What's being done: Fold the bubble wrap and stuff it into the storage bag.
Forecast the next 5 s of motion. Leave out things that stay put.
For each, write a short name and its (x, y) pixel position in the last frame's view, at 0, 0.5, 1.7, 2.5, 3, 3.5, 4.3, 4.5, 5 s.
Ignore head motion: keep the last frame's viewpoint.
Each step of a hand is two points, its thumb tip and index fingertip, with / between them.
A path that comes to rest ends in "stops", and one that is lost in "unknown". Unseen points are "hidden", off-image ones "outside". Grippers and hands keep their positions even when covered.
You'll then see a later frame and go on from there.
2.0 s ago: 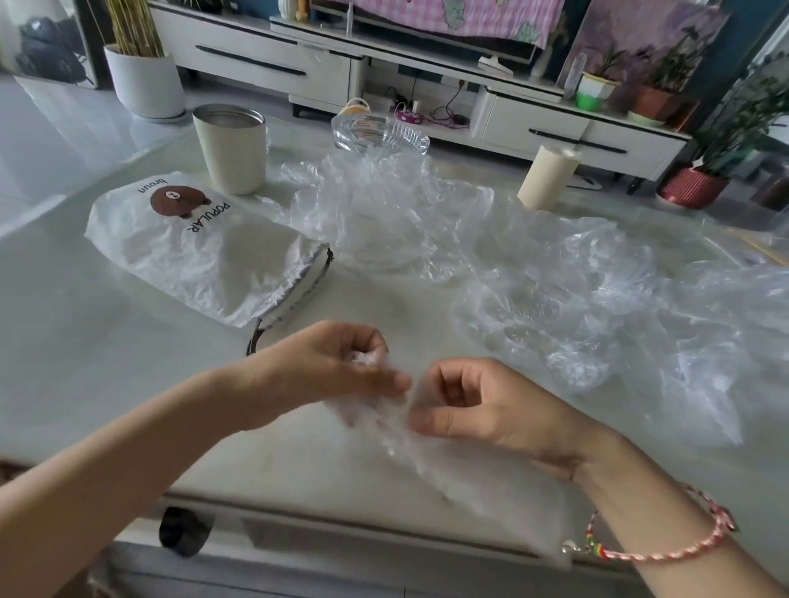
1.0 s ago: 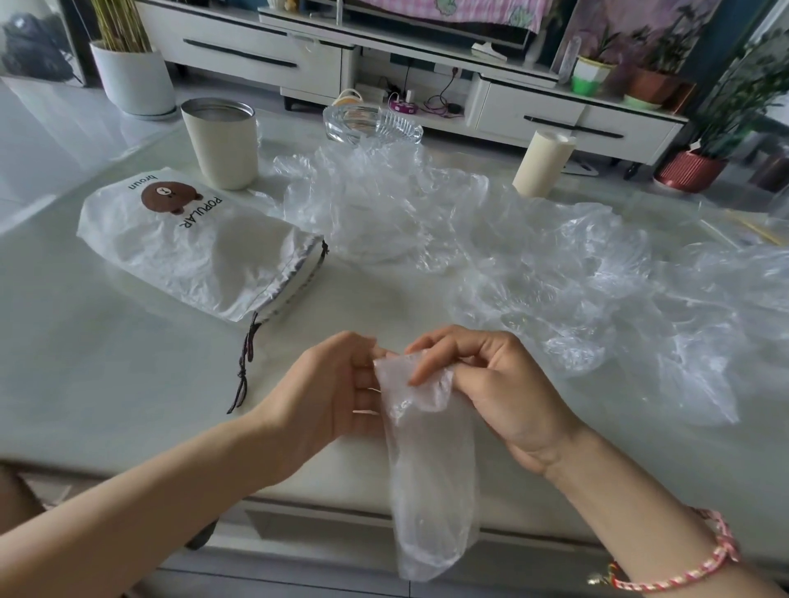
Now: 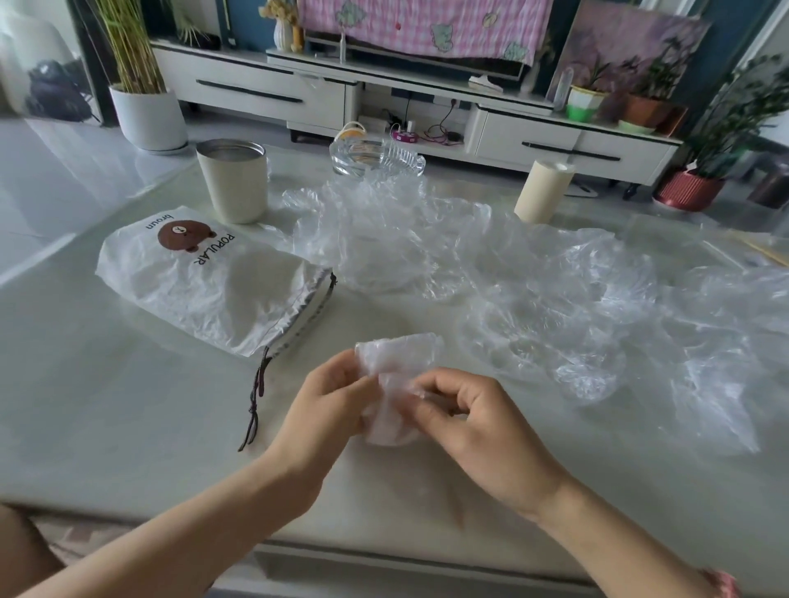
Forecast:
white drawstring bag with bear print: (213, 284) (213, 284) (213, 284) (213, 284) (210, 258) (296, 281) (260, 306) (188, 295) (185, 297)
clear plastic wrap piece: (397, 385) (384, 354) (375, 357) (366, 348) (368, 355) (347, 347) hidden hidden hidden
clear plastic wrap piece: hidden hidden hidden hidden hidden hidden (549, 344) (539, 340) (439, 437)
left hand: (402, 382)/(408, 373) (368, 339)/(368, 363) (367, 356)/(377, 326) (340, 332)/(350, 328) (246, 299)/(225, 233) (332, 305)/(342, 254) (326, 366)/(341, 332) (309, 334)/(302, 299) (434, 415)/(454, 380)
right hand: (390, 394)/(397, 421) (391, 366)/(394, 385) (370, 367)/(364, 337) (365, 358)/(367, 349) (374, 355)/(363, 347) (354, 341)/(367, 345) (476, 361)/(484, 327) (487, 363)/(484, 368) (469, 401)/(447, 364)

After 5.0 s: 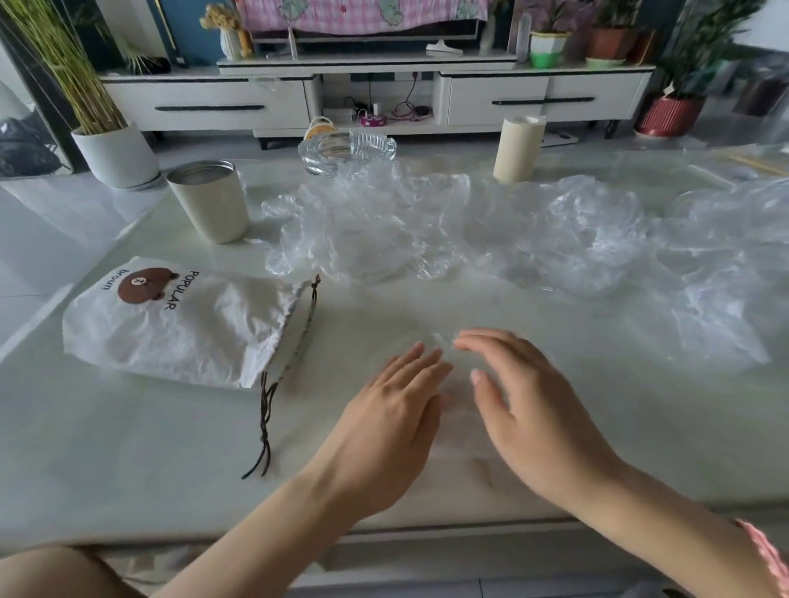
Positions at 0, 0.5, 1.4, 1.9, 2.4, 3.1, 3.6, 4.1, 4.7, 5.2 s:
clear plastic wrap piece: (454, 407) (474, 397) (471, 364) (465, 346) (495, 446) (464, 430) (456, 451) (417, 413) (416, 367) (397, 351)
left hand: (444, 388)/(459, 351) (473, 418)/(442, 327) (439, 346)/(412, 373) (414, 338)/(394, 349) (461, 372)/(419, 381) (447, 366)/(454, 370) (456, 399)/(475, 393) (436, 376)/(440, 395) (408, 368)/(430, 353) (364, 350)/(394, 338)
right hand: (476, 368)/(449, 337) (524, 393)/(496, 317) (502, 333)/(505, 348) (523, 345)/(537, 335) (443, 397)/(429, 338) (448, 372)/(438, 361) (470, 373)/(452, 384) (418, 451)/(411, 456) (425, 368)/(422, 377) (402, 359)/(399, 347)

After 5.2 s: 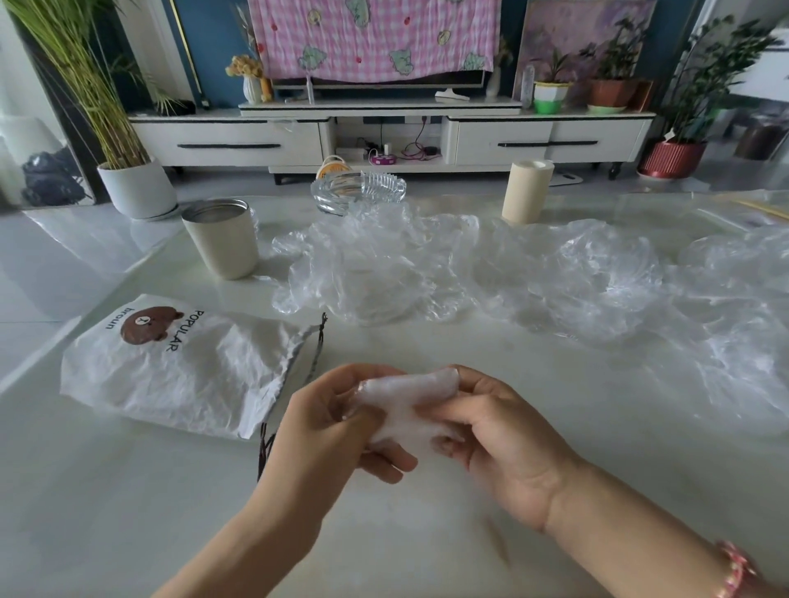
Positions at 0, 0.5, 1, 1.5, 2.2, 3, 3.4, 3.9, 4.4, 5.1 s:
white drawstring bag with bear print: (189, 367) (189, 367) (189, 367) (194, 363) (353, 385) (206, 351) stops
clear plastic wrap piece: (409, 407) (396, 415) (393, 406) (397, 391) hidden hidden hidden hidden hidden hidden
clear plastic wrap piece: hidden hidden hidden hidden hidden (510, 274) (457, 424) (486, 486) (449, 465) (433, 476)
left hand: (374, 402)/(407, 391) (374, 397)/(373, 368) (398, 410)/(406, 397) (289, 362)/(265, 313) (435, 430)/(446, 378) (363, 368)/(348, 310) (412, 457)/(411, 469) (455, 428)/(453, 442) (442, 503)/(410, 385) (412, 502)/(413, 477)
right hand: (414, 413)/(411, 402) (413, 384)/(394, 393) (378, 419)/(385, 416) (403, 395)/(391, 403) (436, 364)/(432, 328) (482, 354)/(472, 312) (496, 495)/(484, 511) (571, 447)/(532, 442) (472, 487)/(470, 379) (469, 504)/(470, 505)

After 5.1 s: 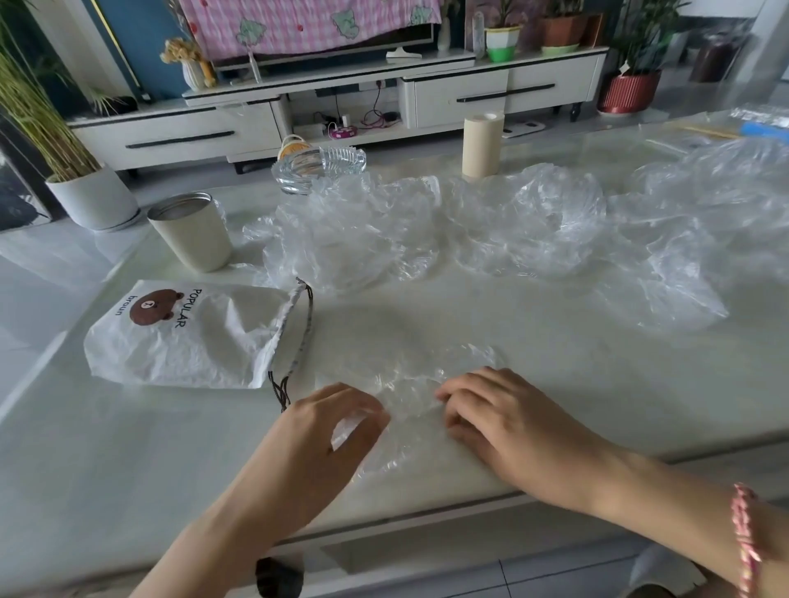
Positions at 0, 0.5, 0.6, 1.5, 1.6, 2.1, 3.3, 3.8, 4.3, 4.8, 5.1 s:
clear plastic wrap piece: (413, 407) (410, 388) (416, 380) (434, 362) (447, 377) (479, 440) (401, 416) (397, 372) (376, 357) (396, 356) (399, 364)
left hand: (393, 425)/(397, 411) (379, 395)/(381, 410) (368, 375)/(373, 394) (385, 330)/(361, 357) (391, 332)/(367, 359) (354, 309)/(347, 324) (383, 359)/(402, 368) (389, 329)/(403, 364) (352, 323)/(351, 363) (385, 336)/(399, 344) (365, 348)/(379, 361)
right hand: (447, 425)/(450, 427) (439, 370)/(443, 381) (443, 401)/(445, 385) (494, 328)/(497, 319) (482, 318)/(480, 304) (412, 384)/(428, 387) (445, 382)/(382, 347) (381, 380)/(391, 404) (387, 377)/(403, 395) (397, 367)/(390, 351) (433, 366)/(413, 378)

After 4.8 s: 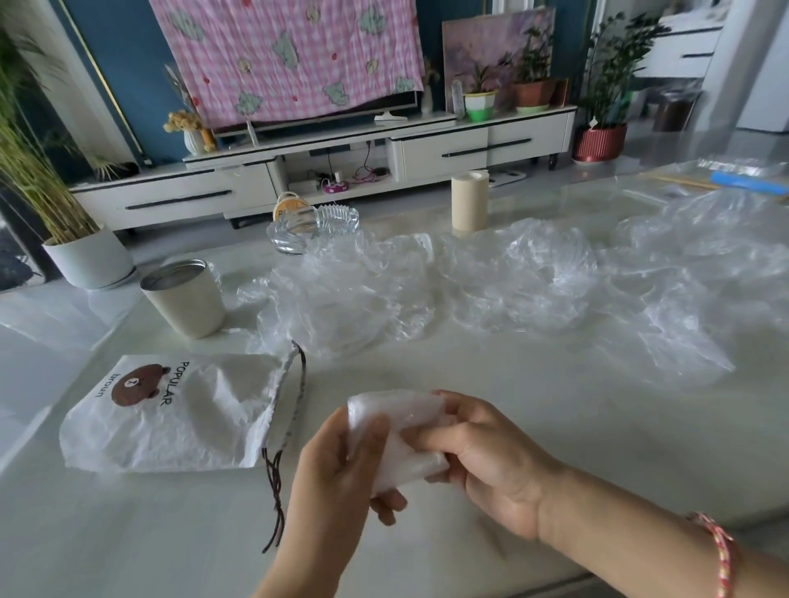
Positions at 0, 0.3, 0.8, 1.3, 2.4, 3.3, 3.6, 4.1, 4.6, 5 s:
white drawstring bag with bear print: (181, 413) (181, 413) (181, 413) (181, 413) (284, 409) (182, 389) stops
clear plastic wrap piece: (398, 434) (402, 445) (392, 439) (366, 436) hidden hidden hidden hidden hidden hidden
clear plastic wrap piece: hidden hidden hidden hidden hidden (376, 293) (343, 288) (412, 405) (336, 459) (365, 495)
left hand: (386, 413)/(400, 421) (364, 428)/(380, 445) (372, 427)/(385, 418) (342, 436)/(364, 433) (367, 420)/(373, 369) (266, 362)/(273, 352) (238, 348)/(233, 322) (304, 378)/(306, 379) (212, 390)/(228, 363) (325, 471)/(366, 448)
right hand: (400, 444)/(392, 428) (437, 440)/(417, 462) (377, 453)/(380, 428) (355, 435)/(350, 449) (365, 402)/(379, 397) (356, 287)/(362, 267) (349, 255)/(338, 253) (401, 333)/(394, 291) (366, 512)/(330, 520) (371, 475)/(338, 446)

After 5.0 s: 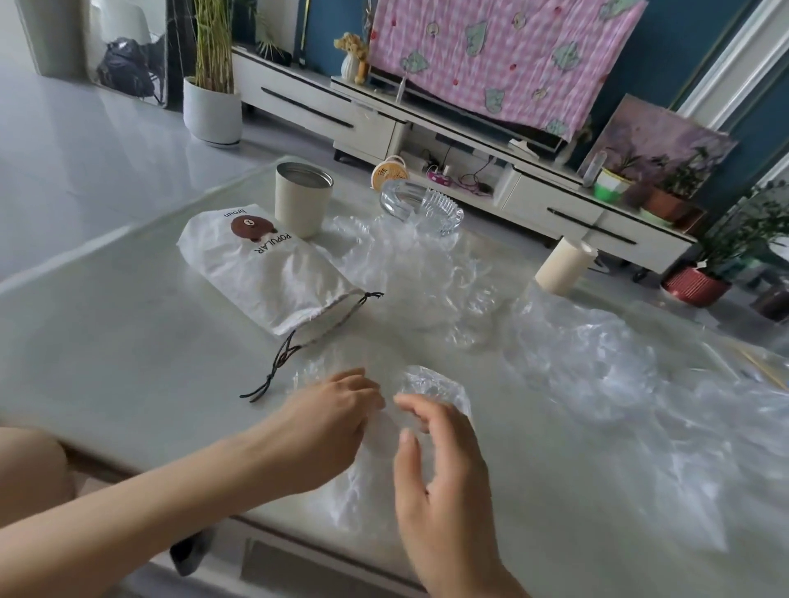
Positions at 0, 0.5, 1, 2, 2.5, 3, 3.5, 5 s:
clear plastic wrap piece: (382, 444) (390, 420) (411, 442) (402, 427) (402, 437) (413, 436) (456, 552) (427, 512)
left hand: (358, 406)/(388, 410) (374, 409)/(370, 382) (398, 425)/(380, 345) (347, 407)/(358, 404) (357, 376)/(323, 404) (354, 404)/(335, 393) (440, 429)/(406, 422) (428, 451)/(445, 474)
right hand: (407, 432)/(393, 394) (396, 422)/(394, 382) (459, 469)/(457, 389) (433, 494)/(447, 448) (466, 430)/(468, 455) (472, 453)/(503, 451) (437, 468)/(416, 414) (457, 427)/(458, 438)

